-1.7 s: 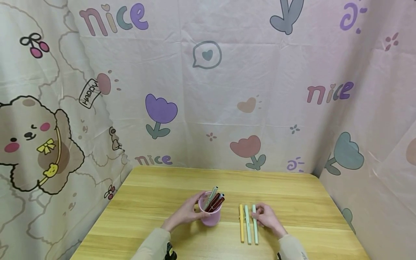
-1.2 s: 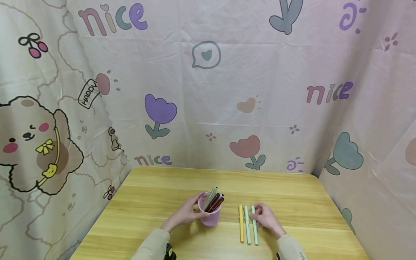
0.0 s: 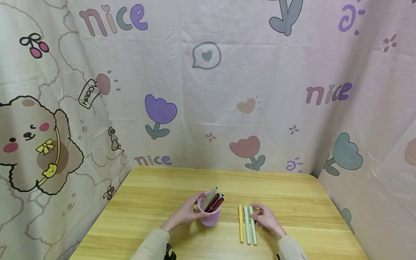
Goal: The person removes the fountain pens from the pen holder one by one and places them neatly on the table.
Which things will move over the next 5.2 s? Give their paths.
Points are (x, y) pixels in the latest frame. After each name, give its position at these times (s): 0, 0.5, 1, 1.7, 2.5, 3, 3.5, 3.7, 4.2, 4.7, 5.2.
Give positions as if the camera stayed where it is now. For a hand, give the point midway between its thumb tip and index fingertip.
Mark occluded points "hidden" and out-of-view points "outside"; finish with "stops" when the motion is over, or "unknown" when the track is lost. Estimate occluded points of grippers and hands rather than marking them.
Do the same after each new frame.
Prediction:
pale green fountain pen: (254, 225) (253, 225) (253, 226) (255, 226) (254, 226) (258, 235) stops
right hand: (247, 214) (247, 214) (247, 214) (248, 214) (249, 213) (246, 209) (235, 207) (231, 207) (224, 206) (221, 205) (220, 204)

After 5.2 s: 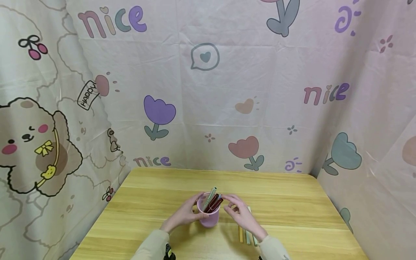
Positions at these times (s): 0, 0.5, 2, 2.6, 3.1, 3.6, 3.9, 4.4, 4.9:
dark red fountain pen: (215, 207) (215, 206) (217, 203) (227, 197) (236, 194) (247, 196) (251, 197) (256, 203) (260, 212)
right hand: (219, 205) (216, 205) (219, 198) (231, 190) (240, 189) (248, 190) (253, 191) (257, 196) (258, 203)

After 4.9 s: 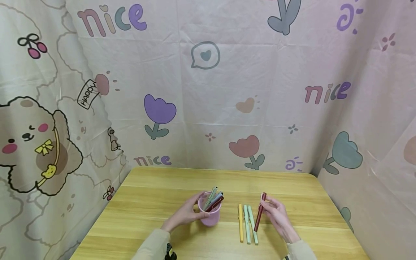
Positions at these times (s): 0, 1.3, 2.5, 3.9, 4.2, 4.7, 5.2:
dark red fountain pen: (260, 212) (260, 222) (258, 225) stops
right hand: (258, 203) (253, 213) stops

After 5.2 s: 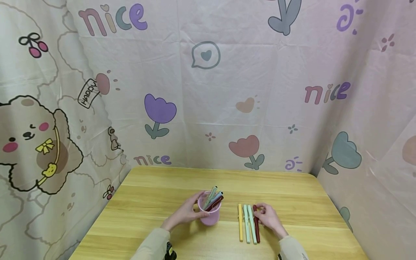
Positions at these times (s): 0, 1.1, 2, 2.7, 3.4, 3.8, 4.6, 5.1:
right hand: (252, 213) (251, 209) (235, 204) (219, 200) (214, 201) (213, 203) (216, 202) (220, 200)

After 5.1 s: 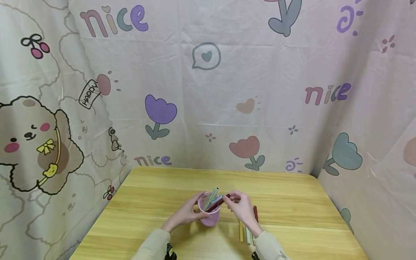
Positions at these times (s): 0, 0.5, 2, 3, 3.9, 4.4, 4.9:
dark red fountain pen: (217, 204) (221, 201) (240, 193) (256, 194) (262, 201) (268, 207) (270, 215)
right hand: (220, 200) (225, 198) (247, 194) (264, 192) (269, 195) (271, 197) (267, 201)

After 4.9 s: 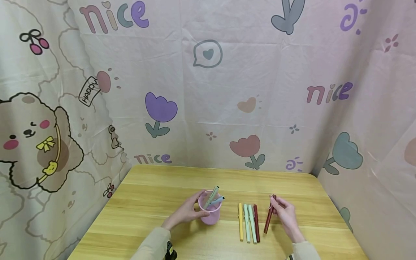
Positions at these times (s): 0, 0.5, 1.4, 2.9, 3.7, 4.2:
dark red fountain pen: (270, 214) (268, 219) (266, 222) (263, 223) stops
right hand: (267, 200) (266, 206) (261, 209) (257, 212) stops

